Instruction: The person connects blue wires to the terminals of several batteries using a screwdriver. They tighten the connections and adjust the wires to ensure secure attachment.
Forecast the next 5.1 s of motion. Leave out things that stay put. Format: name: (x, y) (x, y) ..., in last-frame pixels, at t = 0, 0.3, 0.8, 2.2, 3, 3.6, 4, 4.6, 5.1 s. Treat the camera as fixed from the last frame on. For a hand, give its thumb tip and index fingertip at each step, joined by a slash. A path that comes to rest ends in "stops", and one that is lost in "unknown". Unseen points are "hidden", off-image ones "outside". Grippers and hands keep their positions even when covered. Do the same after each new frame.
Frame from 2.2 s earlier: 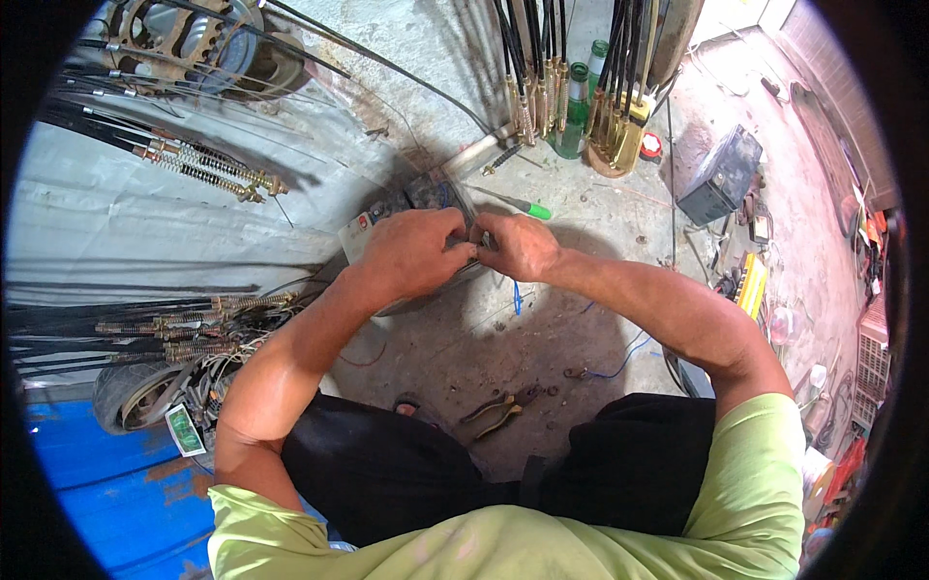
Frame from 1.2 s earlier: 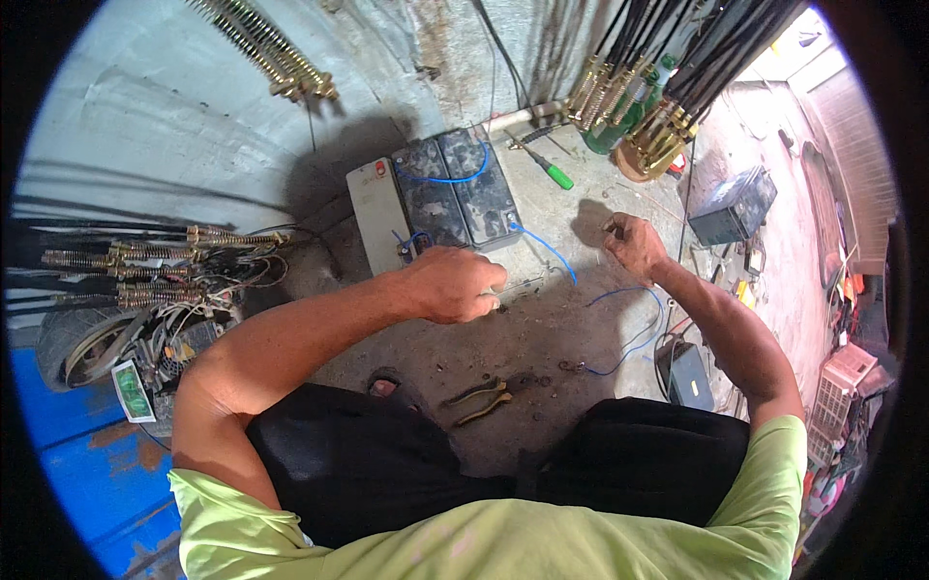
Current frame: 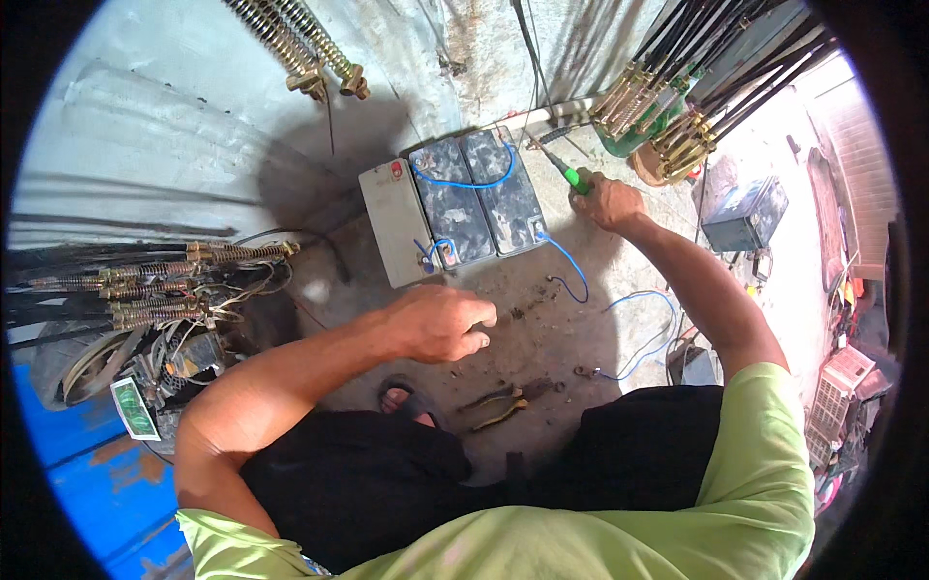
green-handled screwdriver: (563, 168) (572, 189) (573, 254) stops
left hand: (482, 342)/(485, 324) (473, 343)/(475, 324) (498, 338)/(501, 316) (582, 340)/(593, 327) (578, 333)/(593, 323) (577, 326)/(596, 315) (566, 324)/(589, 306) (565, 328)/(574, 319) (577, 329)/(582, 318)
right hand: (580, 201)/(584, 182) (587, 226)/(585, 211) (593, 278)/(600, 268) (594, 267)/(555, 282) (576, 263)/(538, 278) (571, 258)/(541, 276) (567, 262)/(535, 275) (584, 277)/(553, 291) (584, 279)/(548, 286)

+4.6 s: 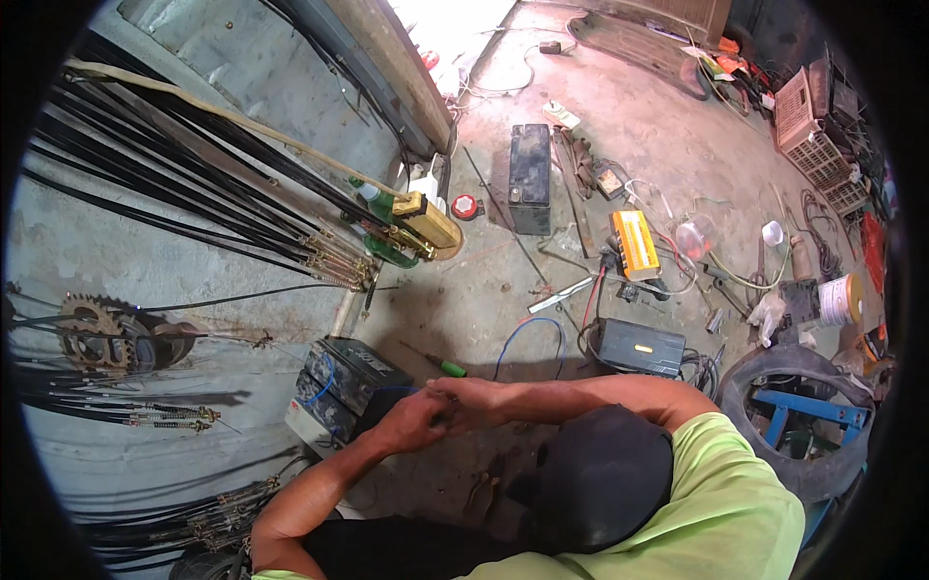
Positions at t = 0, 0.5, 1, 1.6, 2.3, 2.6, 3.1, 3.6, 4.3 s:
green-handled screwdriver: (437, 361) (437, 361) (437, 361) (437, 361) (437, 361) (437, 361) (429, 361) (448, 397) (448, 401)
dusty black battery: (530, 178) (530, 178) (530, 178) (544, 177) (530, 187) (531, 188) (526, 204) (523, 265) (424, 344)
left hand: (446, 424)/(451, 411) (449, 420)/(453, 408) (445, 417)/(437, 411) (436, 455)/(432, 449) (454, 448)/(460, 454) (477, 417)/(477, 411) (474, 382)/(461, 374) (489, 421)/(483, 407) (494, 424)/(491, 409)
right hand: (429, 383)/(421, 406) (430, 384)/(421, 403) (449, 362)/(451, 367) (508, 163)/(548, 118) (520, 184)/(542, 132) (523, 194)/(546, 145) (531, 210)/(532, 154) (526, 268)/(513, 215) (461, 360)/(421, 314)

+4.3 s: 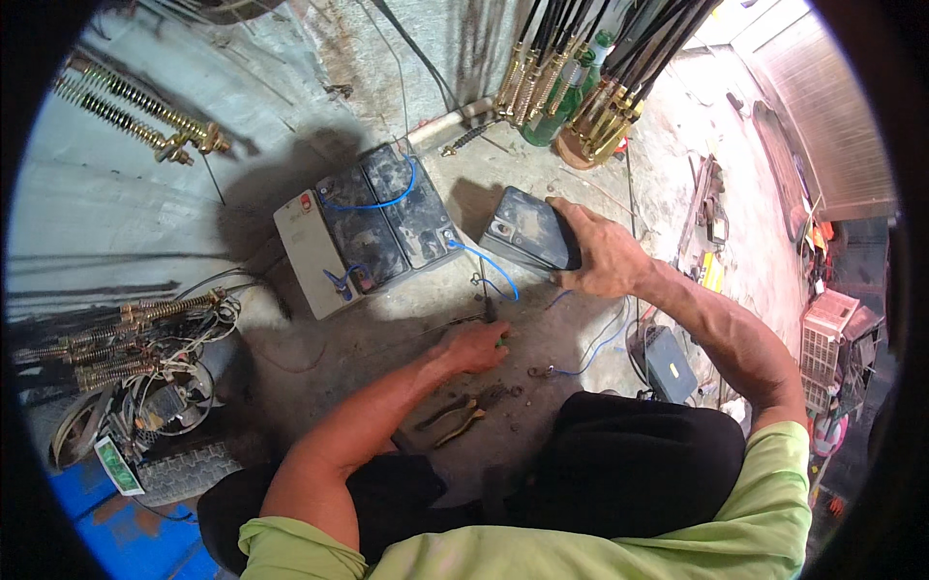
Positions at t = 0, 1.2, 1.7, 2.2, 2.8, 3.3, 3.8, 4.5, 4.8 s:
dusty black battery: (533, 232) (472, 192) (458, 174) (462, 174) (463, 176) (462, 181) (462, 169) stops
short blue wire: (496, 267) (496, 267) (496, 267) (496, 267) (496, 267) (496, 267) (496, 267) (532, 198) (528, 188)
left hand: (504, 351)/(502, 332) (501, 350)/(498, 333) (504, 347)/(501, 330) (476, 368)/(469, 349) (429, 325)/(443, 316) (430, 310)/(443, 299) (446, 305)/(450, 299) (448, 269)/(451, 271) (450, 241)/(457, 249)
right hand: (567, 276)/(558, 202) (508, 259)/(515, 173) (496, 235)/(497, 153) (463, 138)/(457, 106) (454, 137)/(453, 104) (445, 146)/(447, 108) (524, 270)/(508, 248) (526, 227)/(514, 244) (518, 212)/(506, 228)

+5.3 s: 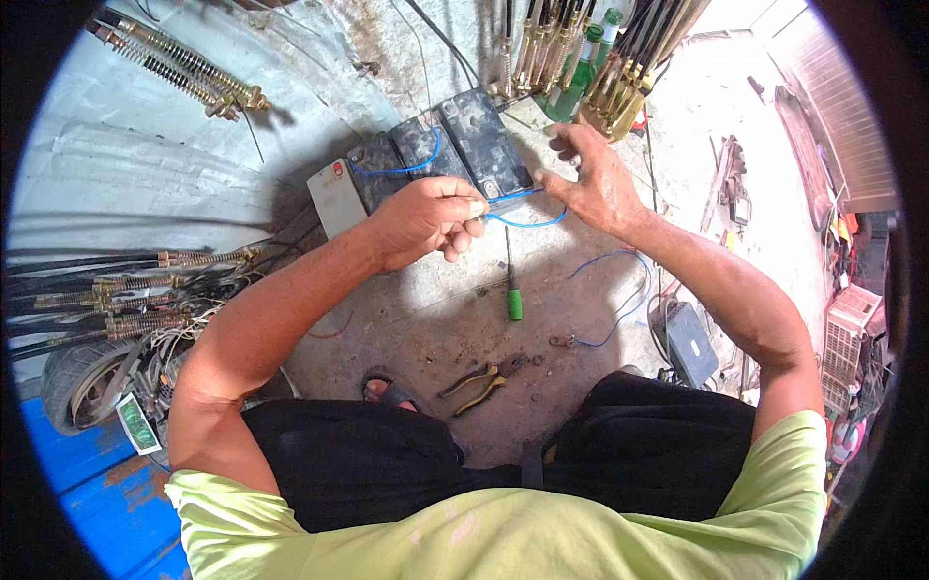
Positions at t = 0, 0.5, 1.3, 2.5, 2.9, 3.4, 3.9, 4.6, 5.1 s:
short blue wire: (549, 220) (500, 202) (523, 215) (472, 205) (477, 205) (497, 208) (486, 206) (480, 202) hidden
left hand: (479, 204)/(485, 210) (481, 180)/(490, 187) (491, 199)/(490, 195) (475, 181)/(460, 176) (479, 179)/(464, 177) (488, 181)/(482, 176) (483, 181)/(476, 173) (467, 189)/(456, 182) (468, 186)/(461, 183)
right hand: (540, 177)/(549, 150) (509, 214)/(507, 203) (500, 203)/(497, 209) (488, 216)/(485, 217) (489, 219)/(489, 221) (493, 219)/(493, 221) (491, 217)/(490, 217) (482, 217)/(484, 212) (477, 206)/(474, 204)

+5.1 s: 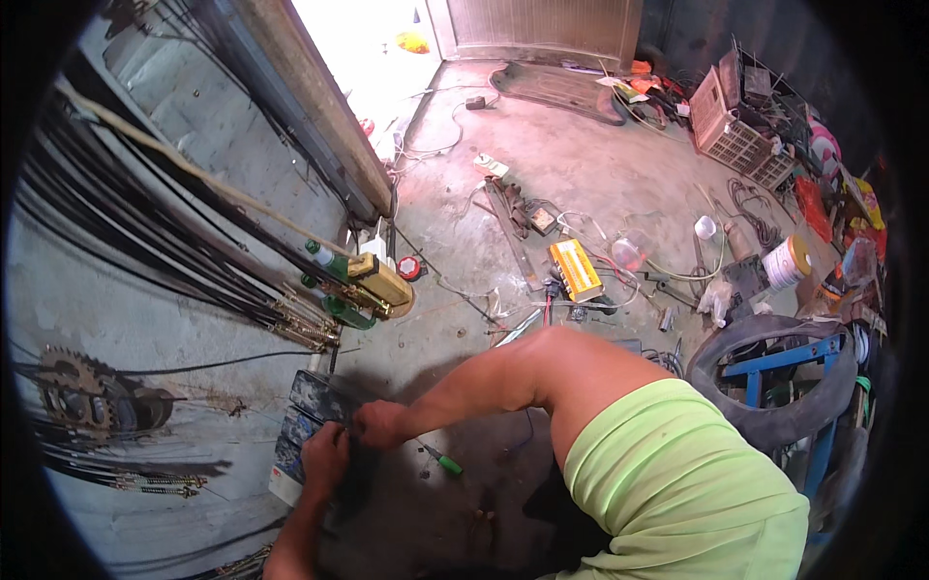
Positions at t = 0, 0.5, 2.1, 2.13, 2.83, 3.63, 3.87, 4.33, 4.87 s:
right hand: (362, 437)/(363, 435) (354, 440)/(364, 436) (347, 435)/(349, 422) stops

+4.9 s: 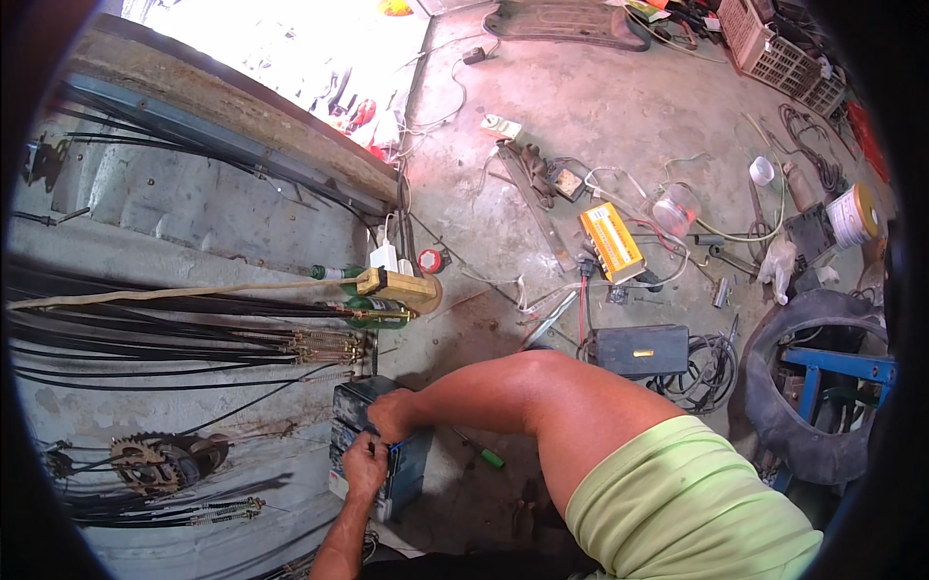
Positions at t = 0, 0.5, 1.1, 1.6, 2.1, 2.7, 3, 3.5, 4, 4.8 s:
green-handled screwdriver: (478, 448) (478, 448) (478, 448) (478, 448) (478, 448) (478, 448) (471, 442) (477, 440) (362, 473) (356, 457)
left hand: (381, 443)/(376, 444) (383, 442)/(379, 443) (381, 442)/(377, 440) (380, 443)/(376, 446) (383, 440)/(377, 446) (460, 452)/(448, 455) (511, 442)/(501, 435) (490, 459)/(482, 446) (355, 490)/(347, 477) (346, 470)/(337, 460)
right hand: (386, 439)/(387, 425) (388, 439)/(386, 426) (388, 438)/(388, 425) (385, 440)/(388, 425) (393, 443)/(398, 427) (394, 434)/(397, 422) (398, 435)/(399, 423) (396, 430)/(399, 421) (397, 429)/(399, 421) (410, 429)/(399, 422)

